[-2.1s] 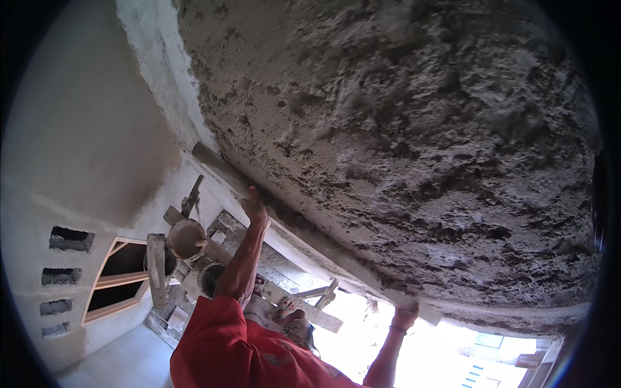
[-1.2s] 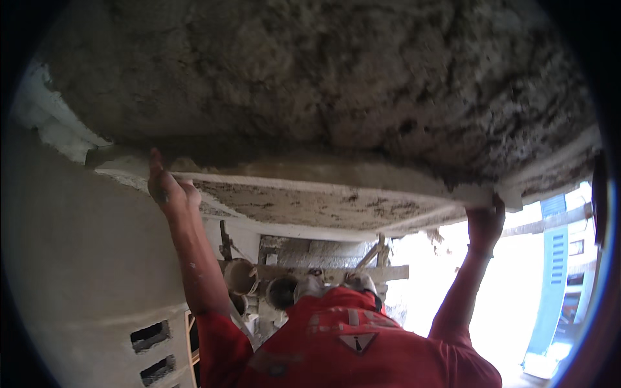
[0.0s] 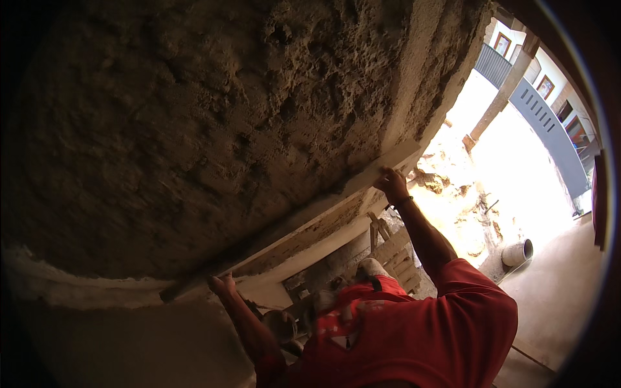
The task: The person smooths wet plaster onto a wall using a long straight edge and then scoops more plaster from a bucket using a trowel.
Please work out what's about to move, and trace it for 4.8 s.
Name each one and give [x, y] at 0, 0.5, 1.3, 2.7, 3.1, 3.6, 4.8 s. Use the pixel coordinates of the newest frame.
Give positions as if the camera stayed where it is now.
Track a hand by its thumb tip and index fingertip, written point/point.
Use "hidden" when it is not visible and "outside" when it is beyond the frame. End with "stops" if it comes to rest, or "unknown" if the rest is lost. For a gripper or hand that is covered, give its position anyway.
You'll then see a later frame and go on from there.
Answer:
long straight edge: [301, 221] [288, 196] [348, 253] [318, 337] [316, 312] [324, 284] [291, 336]
left hand: [206, 265]/[209, 259] [164, 277]/[164, 264] [298, 307]/[291, 306] [318, 339]/[301, 345] [321, 305]/[310, 309] [316, 307]/[317, 302] [330, 321]/[330, 322]
right hand: [381, 178]/[382, 169] [404, 142]/[409, 126] [443, 135]/[440, 122] [328, 325]/[317, 321] [325, 319]/[312, 314] [335, 273]/[321, 267] [276, 316]/[252, 311]

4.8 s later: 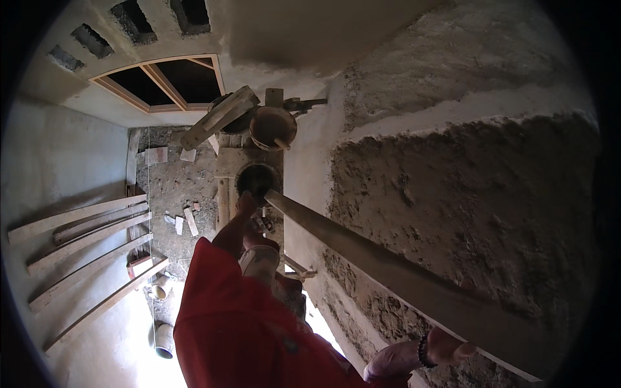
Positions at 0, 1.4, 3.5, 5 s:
long straight edge: [359, 252] [356, 360] [353, 319] [400, 59]
left hand: [258, 199]/[254, 197] [258, 206]/[253, 196] [317, 266]/[321, 252] [444, 79]/[429, 54]
right hand: [466, 350]/[479, 329] [385, 385]/outside [368, 340]/[382, 338] unknown

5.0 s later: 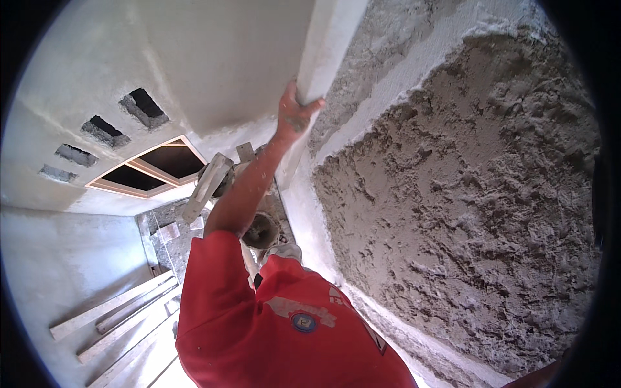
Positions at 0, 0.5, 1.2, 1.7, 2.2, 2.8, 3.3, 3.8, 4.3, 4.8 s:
long straight edge: [310, 87] [283, 68] [264, 96] [286, 83] [312, 81] [285, 112] stops
left hand: [325, 101]/[308, 86] [291, 78]/[278, 71] [269, 99]/[261, 91] [285, 93]/[277, 82] [309, 93]/[303, 75] [274, 166]/[266, 152] [238, 280]/[231, 279] [261, 231]/[258, 228] [276, 212]/[276, 211] [275, 211]/[275, 209]

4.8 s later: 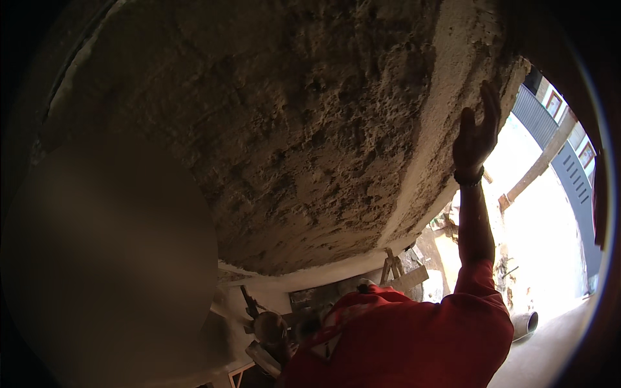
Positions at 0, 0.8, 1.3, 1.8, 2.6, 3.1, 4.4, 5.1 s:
left hand: [277, 327]/[278, 325] [315, 344]/[314, 345] [343, 358]/[341, 360] [322, 358]/[322, 360] [321, 364]/[322, 366] [320, 358]/[325, 358] [325, 359]/[327, 358] [319, 365]/[321, 364]
right hand: [468, 106]/[482, 89] [435, 63]/[439, 48] [417, 63]/[422, 50] [392, 72]/[417, 71] [404, 64]/[428, 49] [423, 64]/[433, 50] [427, 61]/[435, 48] [424, 53]/[433, 46]

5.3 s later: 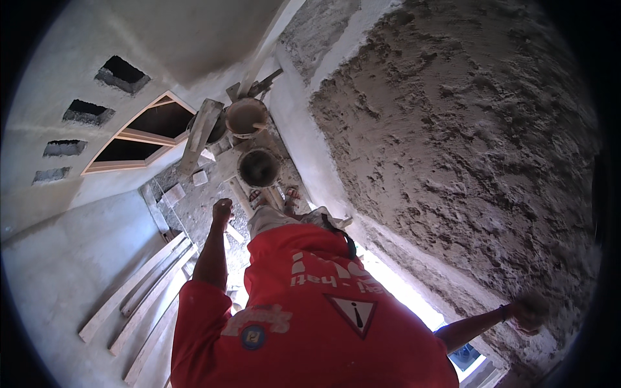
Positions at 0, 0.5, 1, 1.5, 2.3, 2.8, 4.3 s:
wooden-handled trowel: [259, 125] [259, 125] [259, 125] [259, 125] [258, 124] [255, 127] [270, 112]
left hand: [230, 201]/[232, 201] [238, 209]/[239, 209] [249, 199]/[249, 199] [269, 193]/[270, 193] [267, 182]/[265, 183] [259, 177]/[253, 175] [251, 179]/[248, 177]
right hand: [538, 309]/[541, 314] [538, 311]/[542, 317] [528, 301]/[539, 296] [362, 183]/[358, 171] [260, 125]/[262, 118] [265, 127]/[261, 122] [259, 116]/[259, 116]

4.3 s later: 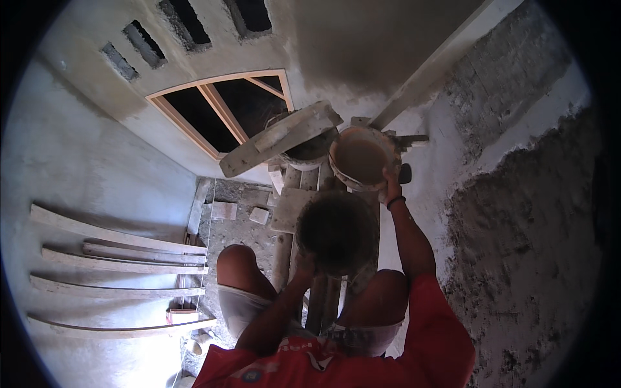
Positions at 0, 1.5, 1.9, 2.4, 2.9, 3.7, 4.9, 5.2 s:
wooden-handled trowel: [402, 174] [449, 214] [458, 204] [458, 202] [436, 189] [413, 177] [411, 296] [427, 302]
orange bucket: [364, 158] [398, 198] [386, 212] [383, 217] [399, 199] [377, 157] [364, 159] [364, 159]
left hand: [316, 254]/[313, 247] [325, 249]/[325, 242] [328, 249]/[333, 245] [331, 250]/[334, 245] [333, 252]/[332, 244] [325, 248]/[326, 248] [240, 151]/[229, 146] [239, 159]/[241, 161]
right hand: [385, 170]/[382, 171] [431, 220]/[431, 219] [432, 234]/[433, 232] [434, 232]/[436, 231] [440, 222]/[439, 217] [388, 179]/[388, 175] [401, 302]/[404, 300] [407, 287]/[409, 284]

